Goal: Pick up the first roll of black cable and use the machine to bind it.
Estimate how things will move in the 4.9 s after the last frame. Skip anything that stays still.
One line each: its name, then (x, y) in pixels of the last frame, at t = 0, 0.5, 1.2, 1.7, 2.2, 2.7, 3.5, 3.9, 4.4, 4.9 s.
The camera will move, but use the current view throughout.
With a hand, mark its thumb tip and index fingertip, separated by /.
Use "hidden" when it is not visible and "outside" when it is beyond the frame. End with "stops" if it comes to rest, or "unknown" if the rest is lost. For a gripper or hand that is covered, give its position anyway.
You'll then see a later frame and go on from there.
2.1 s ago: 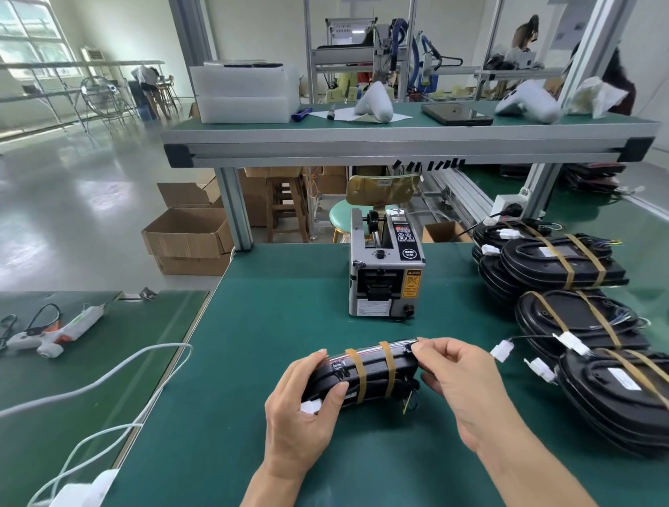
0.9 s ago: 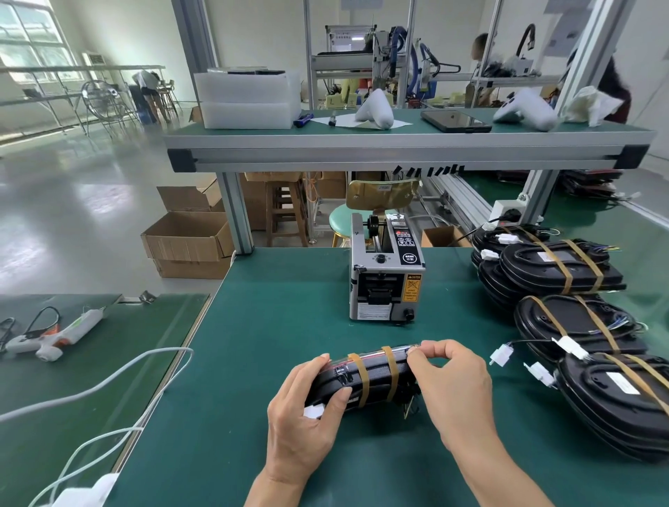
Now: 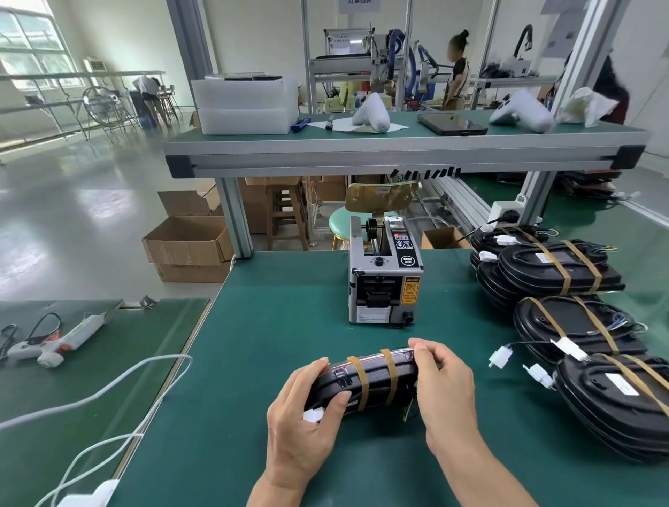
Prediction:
black oval cable unit with tan bands: (365, 383) (366, 369) (356, 379) stops
right hand: (421, 347)/(407, 346) (385, 318)/(388, 338) (376, 275)/(372, 295) (388, 295)/(379, 294) (383, 292)/(382, 295) (382, 293)/(387, 295) (365, 329)/(366, 338) (370, 333)/(367, 342) (370, 331)/(367, 332) (367, 334)/(368, 347)

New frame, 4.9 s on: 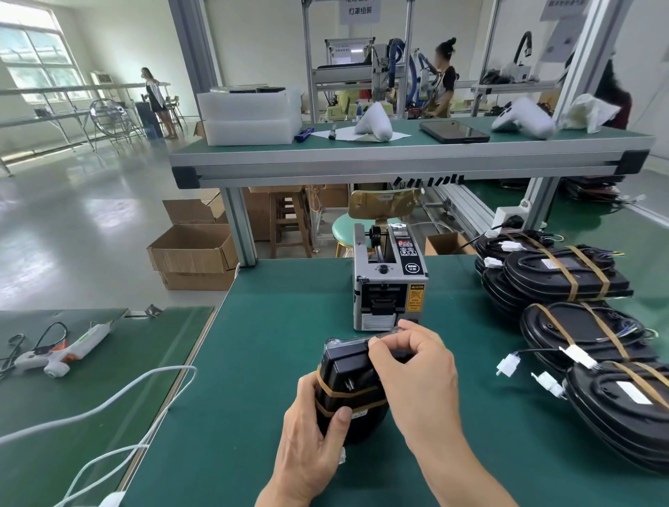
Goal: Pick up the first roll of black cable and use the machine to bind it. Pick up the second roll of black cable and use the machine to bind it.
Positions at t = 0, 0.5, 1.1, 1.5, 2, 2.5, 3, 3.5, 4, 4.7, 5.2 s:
black oval cable unit with tan bands: (359, 389) (359, 389) (360, 389) (357, 385) (358, 383) (347, 395) (305, 314) (330, 280) stops
left hand: (346, 406)/(340, 381) (346, 406)/(340, 375) (346, 405)/(339, 378) (337, 398)/(335, 378) (335, 388)/(334, 365) (317, 393)/(316, 378) (288, 306)/(286, 316) (314, 271)/(311, 279) (311, 273)/(312, 288) (310, 409)/(313, 430) (311, 406)/(310, 428)
right hand: (373, 343)/(374, 356) (374, 339)/(382, 342) (373, 338)/(383, 322) (409, 333)/(388, 322) (391, 379)/(383, 352) (383, 393)/(386, 356) (367, 413)/(361, 395) unknown

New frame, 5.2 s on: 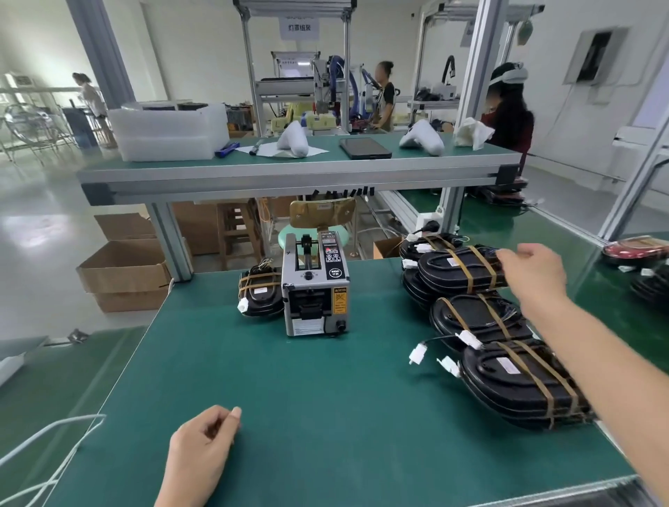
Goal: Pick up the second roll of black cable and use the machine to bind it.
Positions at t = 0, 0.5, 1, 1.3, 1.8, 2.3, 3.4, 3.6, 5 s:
black oval cable unit with tan bands: (464, 270) (463, 268) (454, 256) (354, 306) (299, 368) (319, 345) (304, 396) stops
left hand: (238, 414)/(235, 435) (238, 415)/(229, 444) (242, 417)/(230, 447) (241, 408)/(257, 411) (263, 389)/(269, 372) (218, 386)/(242, 368) (261, 394)/(269, 377) (261, 396)/(269, 375) (266, 393)/(272, 373)
right hand: (499, 252)/(513, 249) (481, 265)/(511, 276) (480, 254)/(491, 258) (389, 325)/(394, 310) (329, 386)/(342, 358) (315, 326)/(312, 282) (305, 311)/(299, 313) (331, 309)/(325, 309) (312, 300)/(327, 305)

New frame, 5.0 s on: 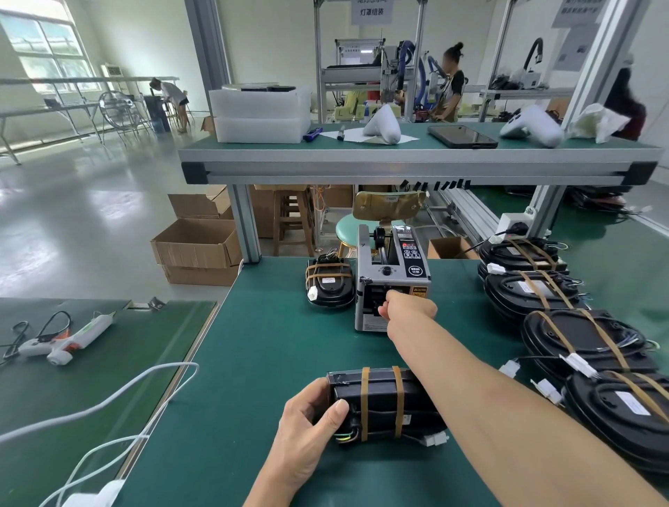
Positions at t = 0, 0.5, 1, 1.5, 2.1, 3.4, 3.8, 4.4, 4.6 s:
left hand: (351, 391)/(353, 369) (353, 393)/(354, 374) (357, 403)/(352, 377) (358, 403)/(354, 378) (356, 402)/(352, 378) (359, 410)/(354, 385) stops
right hand: (386, 297)/(403, 303) (387, 333)/(389, 336) (361, 379)/(363, 398) (351, 385)/(348, 402) (347, 381)/(352, 397) (399, 310)/(391, 316) (391, 300)/(396, 300) unknown

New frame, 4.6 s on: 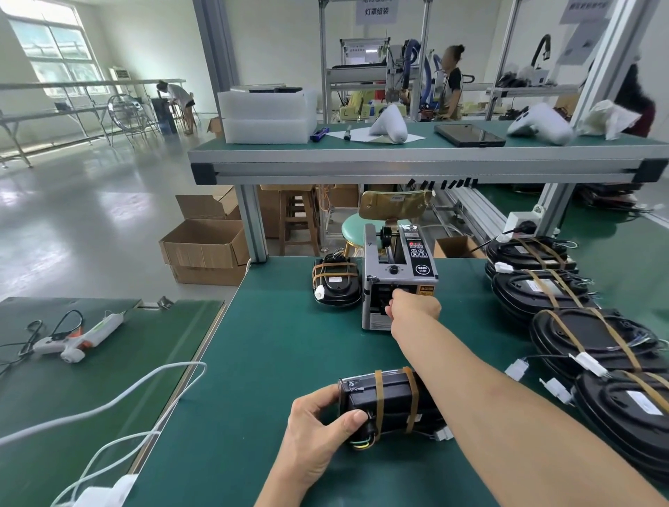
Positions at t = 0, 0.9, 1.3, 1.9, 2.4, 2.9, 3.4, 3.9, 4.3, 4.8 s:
black oval cable unit with tan bands: (396, 405) (401, 404) (400, 406) (401, 406) (401, 404) (399, 404) (401, 405) (386, 384) (366, 407) (371, 401)
left hand: (365, 406)/(360, 382) (364, 403)/(359, 380) (365, 405)/(360, 382) (365, 404)/(361, 381) (367, 405)/(362, 382) (367, 407)/(363, 383) (370, 406)/(363, 383) (348, 402)/(358, 378) (367, 408)/(365, 384) (363, 407)/(363, 372)
right hand: (392, 298)/(402, 303) (436, 360)/(441, 377) (434, 373)/(432, 385) (434, 376)/(430, 379) (434, 372)/(437, 379) (423, 367)/(426, 362) (434, 371)/(427, 377) (397, 339)/(419, 346) (335, 384)/(361, 372) (365, 306)/(372, 325)

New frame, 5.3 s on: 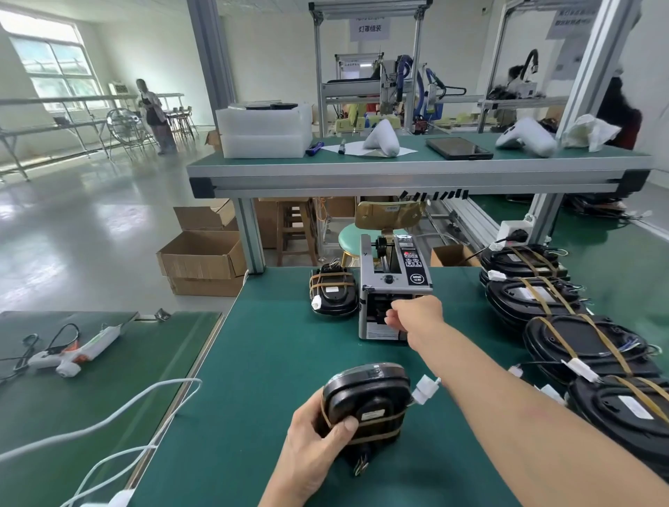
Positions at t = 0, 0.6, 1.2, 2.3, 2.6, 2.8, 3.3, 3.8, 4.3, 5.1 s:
black oval cable unit with tan bands: (367, 406) (366, 404) (368, 409) (369, 413) (369, 413) (369, 414) (370, 415) (371, 414) (367, 406) (384, 404)
right hand: (395, 314)/(398, 310) (388, 311)/(401, 310) (401, 326)/(401, 337) (381, 375)/(379, 380) (381, 379)/(388, 396) (384, 381)/(391, 397) (378, 375)/(391, 391) (392, 379)/(395, 374) (425, 386)/(410, 364) (350, 407)/(363, 380)

